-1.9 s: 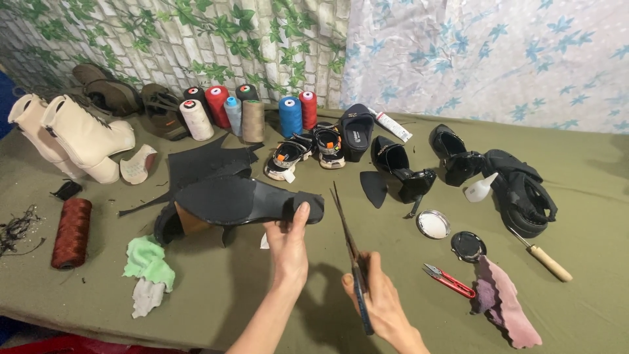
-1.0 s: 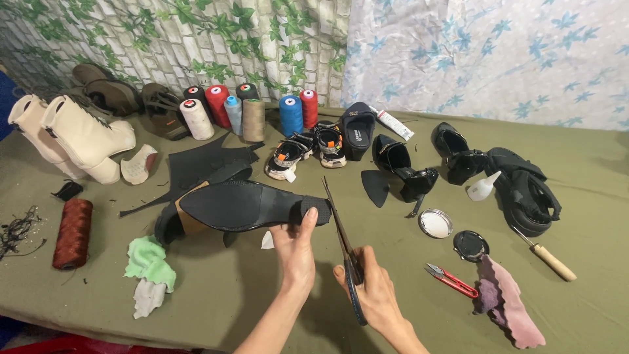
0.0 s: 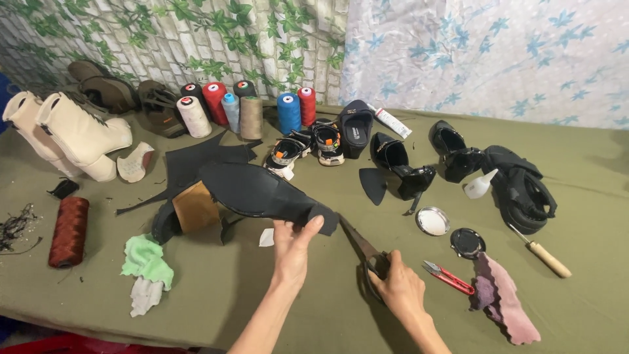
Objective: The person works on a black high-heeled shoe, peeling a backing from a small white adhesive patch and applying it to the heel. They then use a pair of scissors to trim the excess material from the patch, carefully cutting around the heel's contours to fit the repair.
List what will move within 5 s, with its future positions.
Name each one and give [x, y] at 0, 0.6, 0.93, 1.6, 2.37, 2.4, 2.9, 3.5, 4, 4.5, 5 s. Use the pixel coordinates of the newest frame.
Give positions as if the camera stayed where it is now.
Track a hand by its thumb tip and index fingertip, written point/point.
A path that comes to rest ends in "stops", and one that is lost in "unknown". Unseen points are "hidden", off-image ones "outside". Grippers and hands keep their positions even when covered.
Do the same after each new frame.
black patent block-heeled shoe: [267, 197] [299, 200] [302, 199] [299, 203] [312, 208] [313, 210] [310, 220] stops
large black-handled scissors: [368, 255] [376, 240] stops
small white backing paper: [266, 238] [266, 238] [266, 238] [266, 238] [266, 238] [266, 238] [266, 238] [272, 235] [263, 237] [256, 243] [257, 247]
black rubber heel patch: [323, 219] [342, 244] [343, 243] [341, 247] [329, 241] [330, 241] [320, 246] stops
left hand: [319, 220]/[298, 201] [340, 243]/[323, 220] [340, 241]/[321, 219] [337, 243]/[324, 218] [328, 232]/[310, 221] [329, 231]/[305, 222] [312, 225]/[287, 210] [274, 244]/[270, 235] [256, 242]/[259, 235] [251, 246]/[250, 230] [254, 246]/[253, 234]
right hand: [369, 271]/[391, 268] [359, 242]/[357, 235] [364, 238]/[355, 241] [357, 245]/[356, 250] [411, 269]/[410, 268] [408, 272]/[408, 261] [370, 271]/[380, 251] [371, 262]/[377, 251] [372, 267]/[376, 255] stops

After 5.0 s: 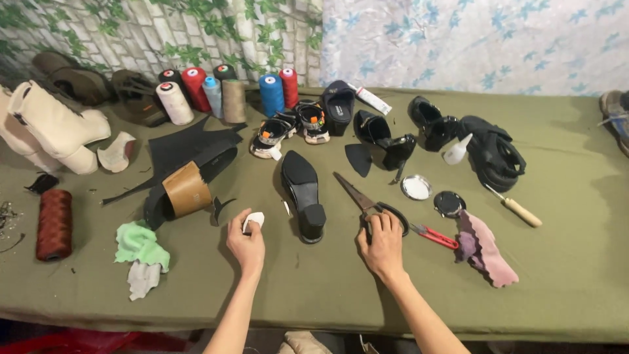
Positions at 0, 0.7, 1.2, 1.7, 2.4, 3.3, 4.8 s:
small white backing paper: [254, 221] [250, 226] [308, 259] [317, 259] [313, 259] [228, 277] hidden
left hand: [250, 223]/[248, 211] [244, 233]/[245, 224] [301, 257]/[300, 248] [301, 252]/[302, 247] [309, 265]/[313, 263] [218, 281]/[227, 274] [215, 340]/[219, 343]
right hand: [365, 231]/[368, 222] [360, 226]/[366, 218] [306, 250]/[307, 248] [321, 250]/[320, 249] [318, 253]/[304, 241] [332, 259]/[314, 247] [335, 258]/[323, 254]

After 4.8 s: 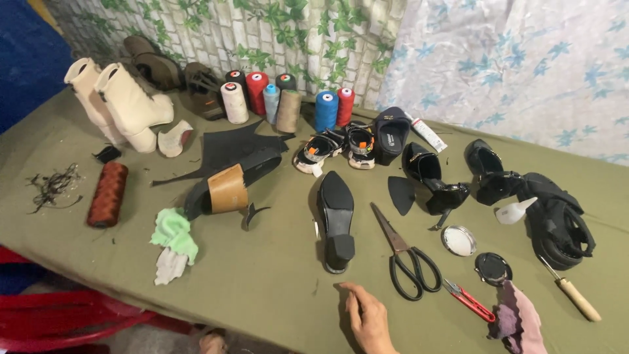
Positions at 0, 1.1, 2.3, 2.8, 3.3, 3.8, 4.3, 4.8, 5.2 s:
right hand: [353, 295]/[341, 287] [349, 288]/[335, 285] [345, 290]/[334, 287] [348, 292]/[334, 285] [346, 292]/[335, 285] [385, 281]/[373, 277] [359, 251]/[356, 243] [348, 249]/[347, 247] [345, 263]/[351, 250]

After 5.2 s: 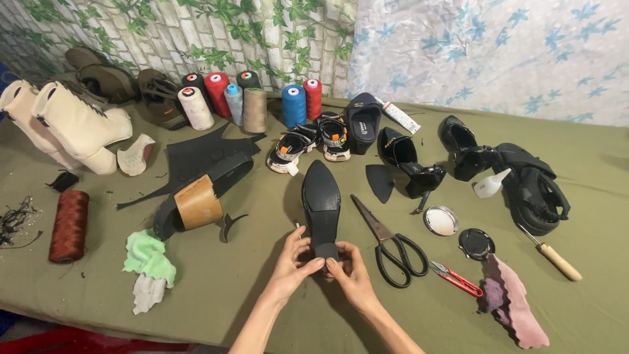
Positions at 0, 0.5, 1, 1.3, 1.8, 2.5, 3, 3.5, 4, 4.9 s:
black patent block-heeled shoe: [322, 216] [337, 218] [326, 215] [326, 216] [326, 217] [311, 218] [312, 217] [290, 219] [296, 204] [291, 195]
black rubber heel patch: [326, 255] [330, 267] [325, 265] [324, 266] [325, 270] [322, 267] [323, 267] [316, 261] [322, 245] [328, 220]
left hand: [321, 260]/[305, 228] [327, 269]/[313, 235] [323, 269]/[323, 246] [325, 266]/[323, 247] [326, 265]/[323, 247] [322, 265]/[315, 249] [323, 266]/[315, 248] [313, 262]/[300, 250] [321, 245]/[305, 242] [325, 223]/[313, 203]
right hand: [330, 261]/[335, 246] [339, 259]/[335, 250] [326, 275]/[329, 244] [326, 276]/[332, 245] [339, 263]/[332, 246] [336, 255]/[334, 252] [336, 257]/[335, 255] [330, 267]/[331, 268] [365, 247]/[365, 245] [391, 262]/[406, 255]

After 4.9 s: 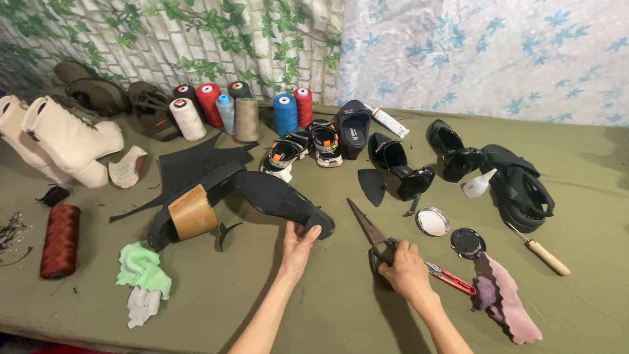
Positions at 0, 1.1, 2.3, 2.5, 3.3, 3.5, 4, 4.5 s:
black patent block-heeled shoe: [283, 202] [303, 199] [304, 202] [299, 205] [294, 194] [282, 200] [276, 195] [278, 201]
large black-handled scissors: [377, 239] [357, 255] [366, 250] [366, 259] [361, 261] [361, 259] [353, 257] [353, 253]
black rubber heel patch: [320, 225] [323, 237] [324, 239] [322, 240] [330, 227] [324, 223] [318, 222] [320, 218]
left hand: [318, 228]/[305, 210] [321, 235]/[311, 214] [322, 237]/[311, 214] [323, 237]/[314, 213] [307, 226]/[289, 216] [299, 224]/[285, 209] [296, 221]/[277, 210] [300, 221]/[281, 212]
right hand: [384, 265]/[399, 257] [355, 273]/[372, 272] [358, 264]/[380, 271] [360, 268]/[376, 276] [354, 278]/[370, 277] [355, 277]/[369, 275] [348, 284]/[370, 266] [346, 280]/[373, 258]

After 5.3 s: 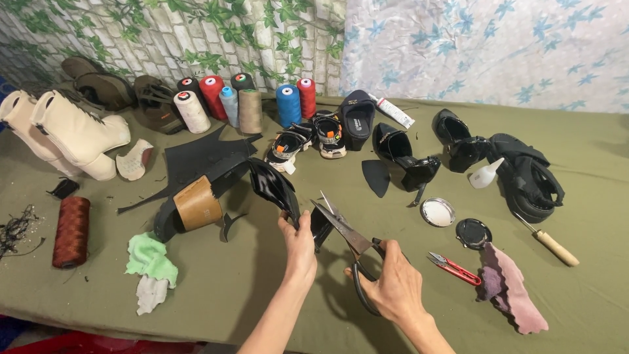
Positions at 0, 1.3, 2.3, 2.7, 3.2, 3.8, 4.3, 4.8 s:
black patent block-heeled shoe: [282, 197] [291, 202] [289, 181] [293, 179] [294, 179] [295, 180] [295, 182] [295, 186]
large black-handled scissors: [358, 245] [361, 249] [363, 248] [361, 249] [361, 249] [361, 251] [368, 249] [372, 244]
black rubber heel patch: [324, 210] [329, 219] [329, 222] [331, 224] hidden hidden [334, 227] [316, 240]
left hand: [306, 214]/[280, 218] [311, 214]/[285, 225] [312, 220]/[289, 204] [314, 222]/[291, 202] [315, 222]/[292, 202] [316, 223]/[294, 203] [313, 221]/[297, 205] [307, 222]/[291, 231]
right hand: [347, 270]/[383, 253] [353, 273]/[381, 258] [358, 275]/[383, 259] [354, 276]/[382, 259] [354, 276]/[386, 257] [352, 277]/[387, 261] [357, 276]/[385, 268] [366, 266]/[396, 257]

